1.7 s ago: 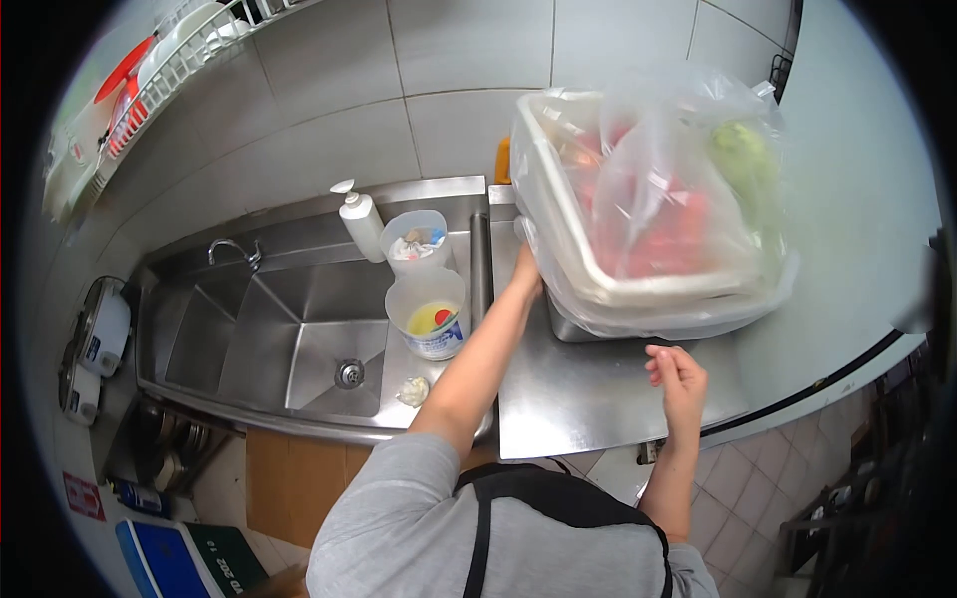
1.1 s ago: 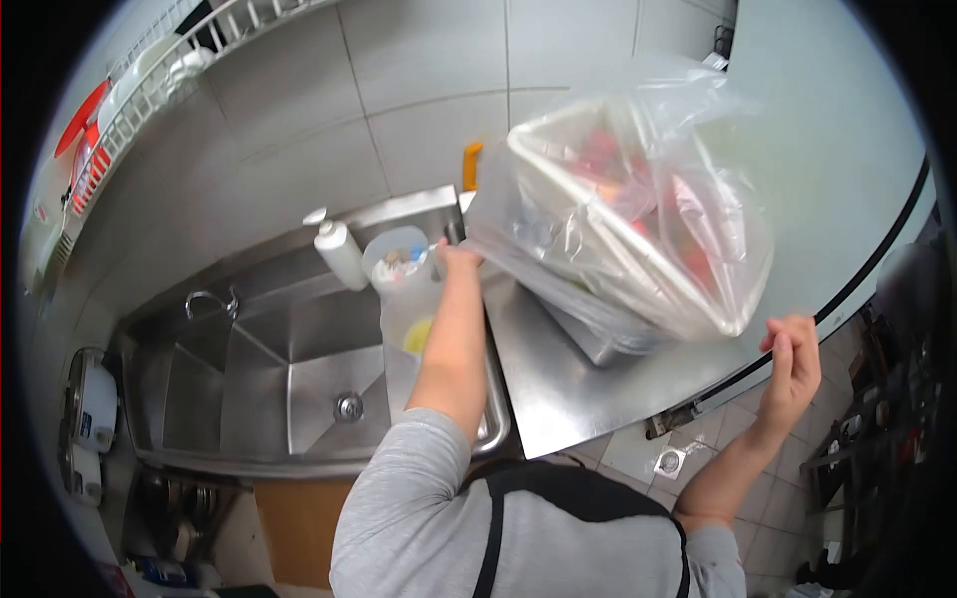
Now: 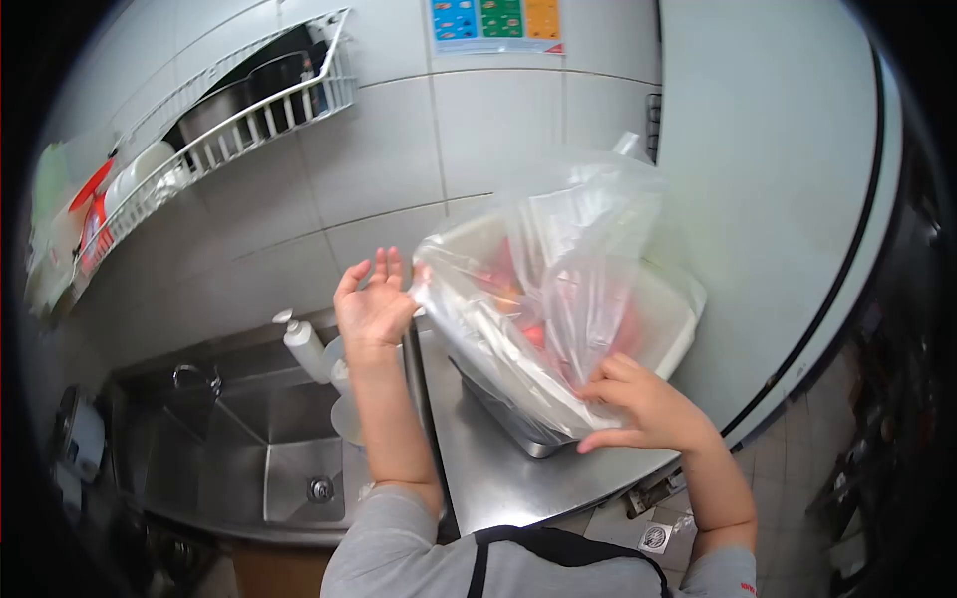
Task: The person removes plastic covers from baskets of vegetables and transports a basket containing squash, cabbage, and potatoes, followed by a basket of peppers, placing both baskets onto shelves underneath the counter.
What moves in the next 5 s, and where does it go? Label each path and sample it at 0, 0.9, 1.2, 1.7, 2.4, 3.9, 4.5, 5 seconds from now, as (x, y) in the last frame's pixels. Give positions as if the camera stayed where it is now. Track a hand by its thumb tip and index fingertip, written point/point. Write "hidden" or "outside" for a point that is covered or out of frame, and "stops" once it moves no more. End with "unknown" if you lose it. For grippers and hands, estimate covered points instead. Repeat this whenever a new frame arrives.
large clear plastic bag: (565, 292) (568, 262) (587, 229) (598, 205) (697, 257) (775, 369) (722, 384) (748, 394)
gray plastic tub: (523, 426) (523, 426) (523, 426) (523, 426) (523, 426) (554, 394) (547, 395) (567, 419)
left hand: (374, 262)/(389, 253) (375, 277)/(391, 275) (448, 151)/(452, 162) (613, 168)/(570, 135) (574, 459)/(571, 452) (430, 377)/(443, 378) (598, 373)/(610, 379) (557, 408)/(564, 415)
right hand: (590, 451)/(588, 400) (664, 128)/(672, 128) (677, 125)/(683, 127) (602, 134)/(605, 140) (749, 271)/(749, 255) (879, 494)/(878, 486) (737, 405)/(772, 369) (819, 391)/(818, 389)

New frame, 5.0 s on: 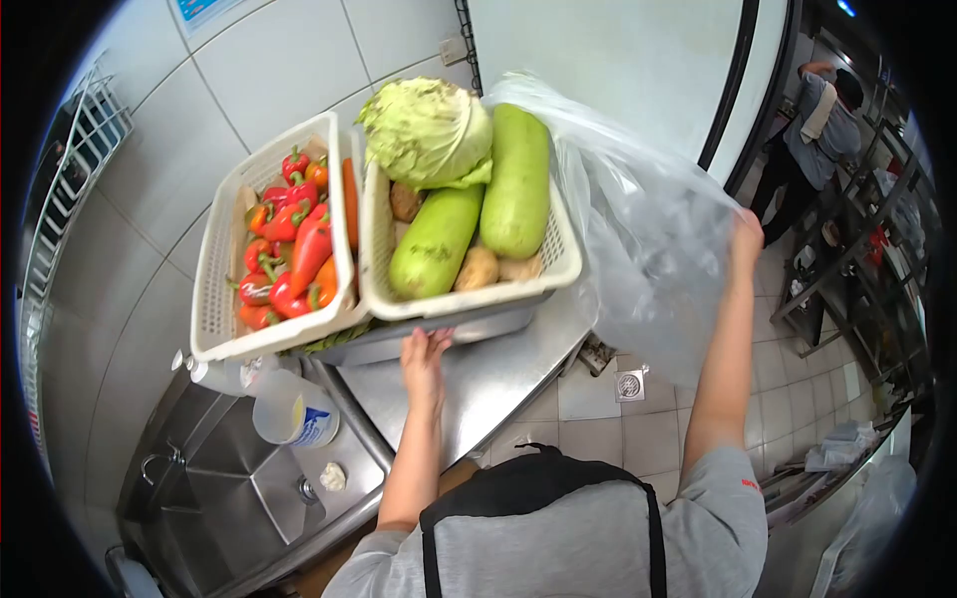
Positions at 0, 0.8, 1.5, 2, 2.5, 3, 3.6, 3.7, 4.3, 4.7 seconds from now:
large clear plastic bag: (650, 232) (729, 205) (604, 223) (728, 348) (650, 527) (650, 544) outside outside (670, 537) (704, 526)
gray plastic tub: (441, 332) (426, 348) (415, 353) (428, 344) stops
left hand: (414, 331)/(427, 334) (391, 346)/(405, 351) (394, 345)/(405, 346) (492, 385)/(511, 392) (627, 547)/(633, 552) (515, 508)/(532, 502) (710, 546)/(711, 548) (710, 570)/(710, 583) outside/(660, 597) (651, 543)/(652, 538)
right hand: (739, 212)/(737, 211) (877, 359)/(895, 366) (569, 111)/(564, 102) (829, 399)/(823, 410) (695, 563)/(717, 541) (780, 515)/(777, 511) outside outside (740, 538)/(733, 535) outside

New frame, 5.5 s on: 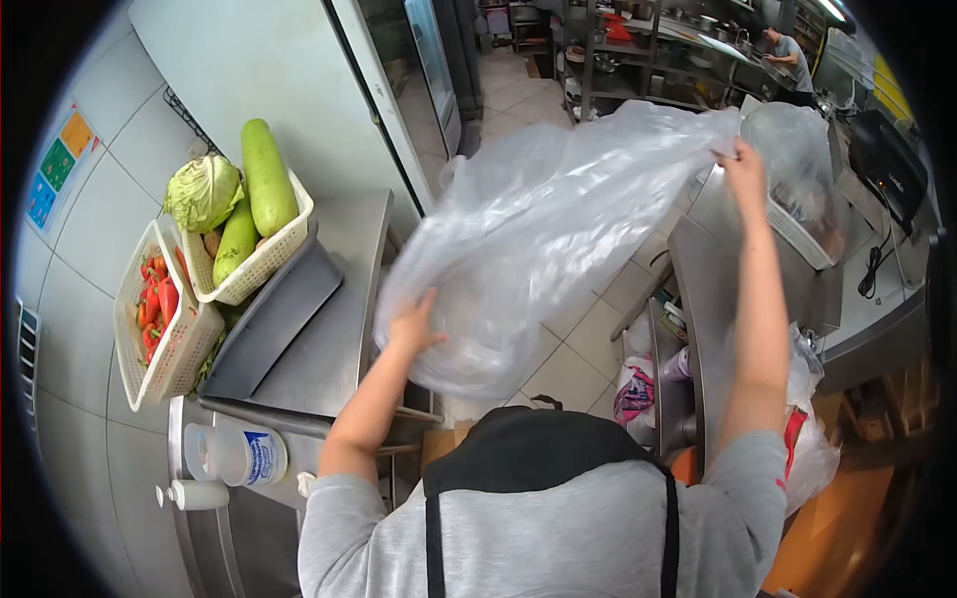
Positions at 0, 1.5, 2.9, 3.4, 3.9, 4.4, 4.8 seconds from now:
large clear plastic bag: (546, 232) (720, 315) (423, 268) (520, 260) (531, 191) (457, 185) (450, 156)
left hand: (447, 339)/(432, 288) (553, 243)/(544, 243) (273, 172)/(279, 168) (426, 328)/(426, 324) (465, 118)/(476, 112) (343, 137)/(352, 150) (315, 166)/(336, 171)
right hand: (714, 152)/(716, 144) (859, 451)/(865, 443) (544, 197)/(542, 194) (620, 345)/(614, 341) (592, 201)/(601, 142) (550, 164)/(537, 143) (551, 130)/(553, 142)

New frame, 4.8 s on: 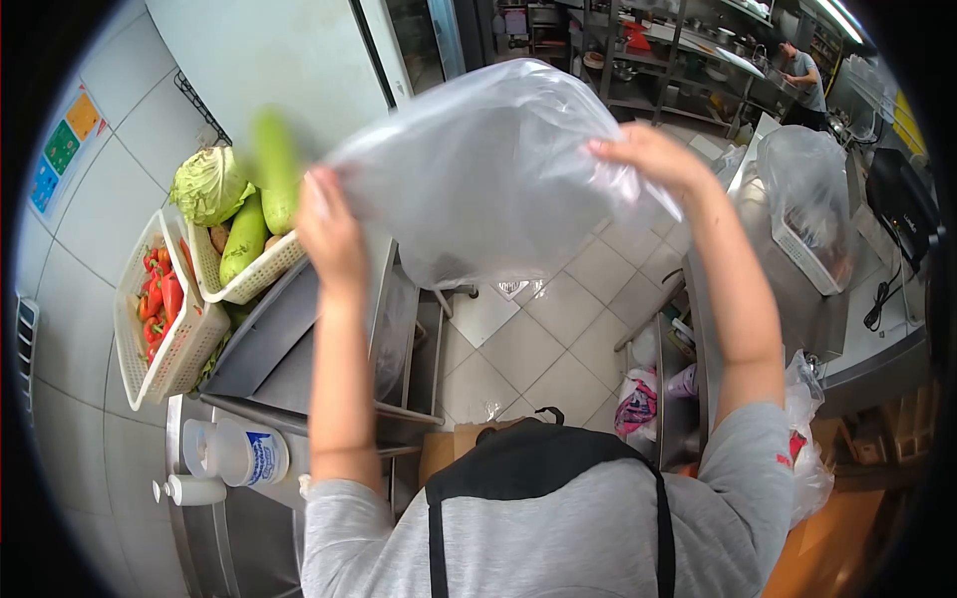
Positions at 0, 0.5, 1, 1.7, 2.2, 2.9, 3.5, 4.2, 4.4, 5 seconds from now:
large clear plastic bag: (486, 172) (679, 194) (800, 375) (740, 291) (742, 294) (741, 303) (850, 318) (763, 493) (778, 482) (778, 441)
red and brown tape dispenser: (778, 469) (778, 469) (778, 469) (778, 469) (778, 469) (778, 469) (787, 465) (814, 464) (798, 460) (807, 459)
left hand: (341, 174)/(362, 179) (617, 264)/(588, 188) (746, 406)/(778, 360) (753, 337)/(759, 325) (710, 349)/(715, 334) (704, 312)/(695, 336) (827, 293)/(828, 294) (772, 449)/(766, 454) (761, 456)/(764, 442) (608, 331)/(610, 321)
right hand: (589, 152)/(588, 163) (822, 229)/(815, 223) (855, 525)/(857, 504) (750, 332)/(766, 321) (754, 292)/(760, 272) (710, 289)/(721, 278) (782, 476)/(794, 485) (804, 476)/(817, 482) (788, 472)/(796, 479) (822, 430)/(841, 430)

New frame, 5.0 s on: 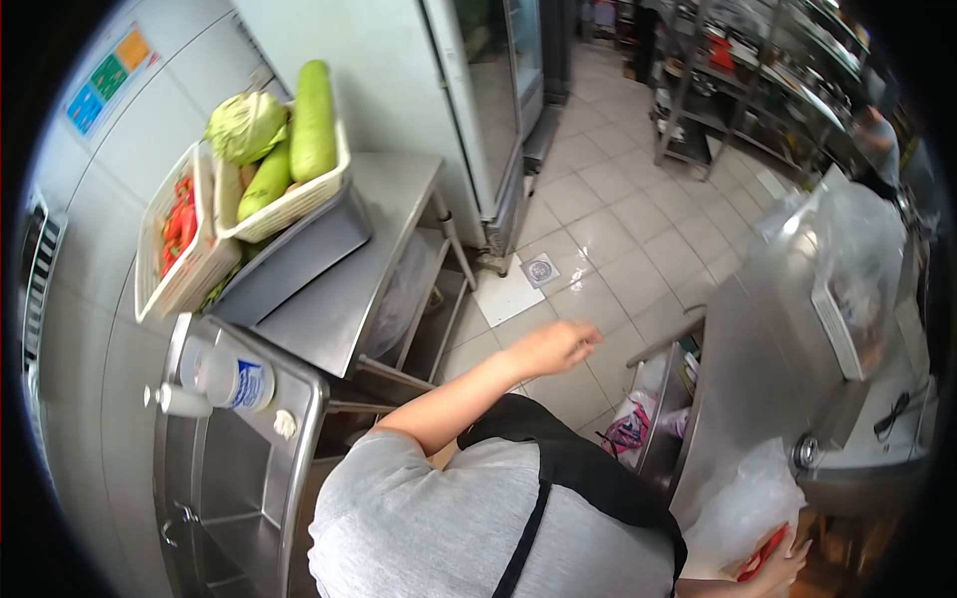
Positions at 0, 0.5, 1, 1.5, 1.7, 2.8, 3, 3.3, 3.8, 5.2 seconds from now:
large long green squash: (313, 123) (313, 123) (313, 123) (313, 123) (313, 123) (312, 123) (307, 91) (308, 41) (564, 14) (317, 132)
left hand: (590, 353)/(596, 343) (285, 295)/(285, 288) (229, 291)/(228, 282) (239, 210)/(227, 211) (242, 218)/(227, 215) (243, 228)/(240, 227) (245, 223)/(238, 224) (242, 217)/(235, 217) (242, 217)/(237, 216) (286, 199)/(297, 201)
right hand: (790, 530)/(809, 537) (682, 287)/(698, 262) (397, 127)/(392, 125) (336, 89)/(321, 99) (329, 85)/(315, 93) (302, 69)/(309, 75) (312, 46)/(308, 49) (353, 5)/outside (651, 27)/(675, 26) (328, 65)/(315, 77)

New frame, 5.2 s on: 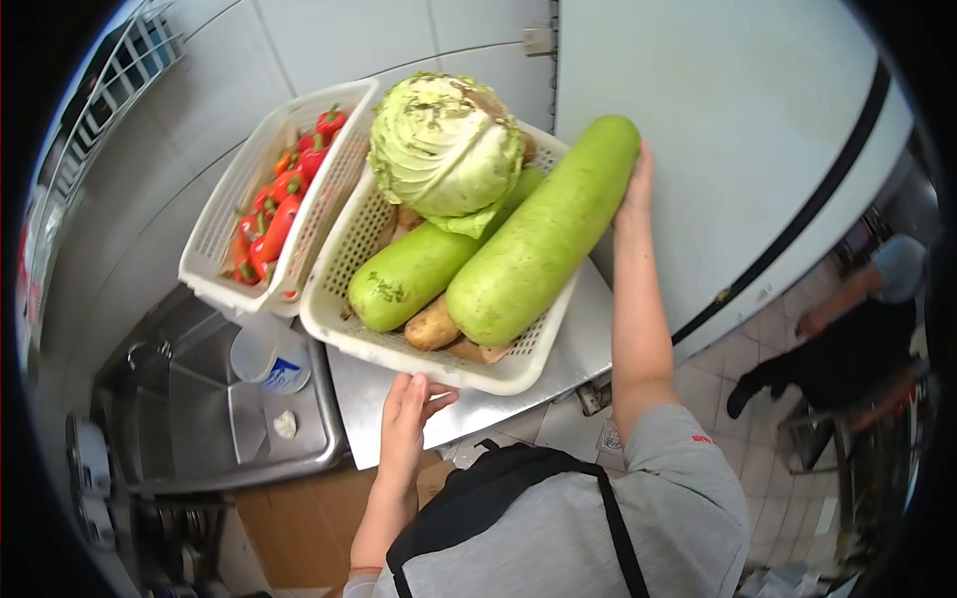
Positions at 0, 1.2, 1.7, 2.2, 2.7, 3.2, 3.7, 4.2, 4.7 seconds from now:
white basket of squash, cabbage and potatoes: (449, 262) (268, 466) (186, 551) (146, 526) (138, 523) (124, 499) (118, 493) stops
large long green squash: (546, 232) (113, 491) stops
left hand: (413, 373)/(430, 369) (198, 580)/(222, 587) outside (149, 579)/(151, 575) (140, 563)/(145, 566) (121, 532)/(125, 530) (146, 556)/(148, 553) (216, 572)/(221, 574) (194, 546)/(200, 549)
right hand: (637, 144)/(606, 139) (549, 416)/(504, 362) (159, 460)/(149, 438) (98, 437)/(96, 440) (105, 451)/(102, 455) (107, 460)/(106, 458) (113, 469)/(116, 465) (159, 352)/(165, 348) (146, 337)/(147, 326)

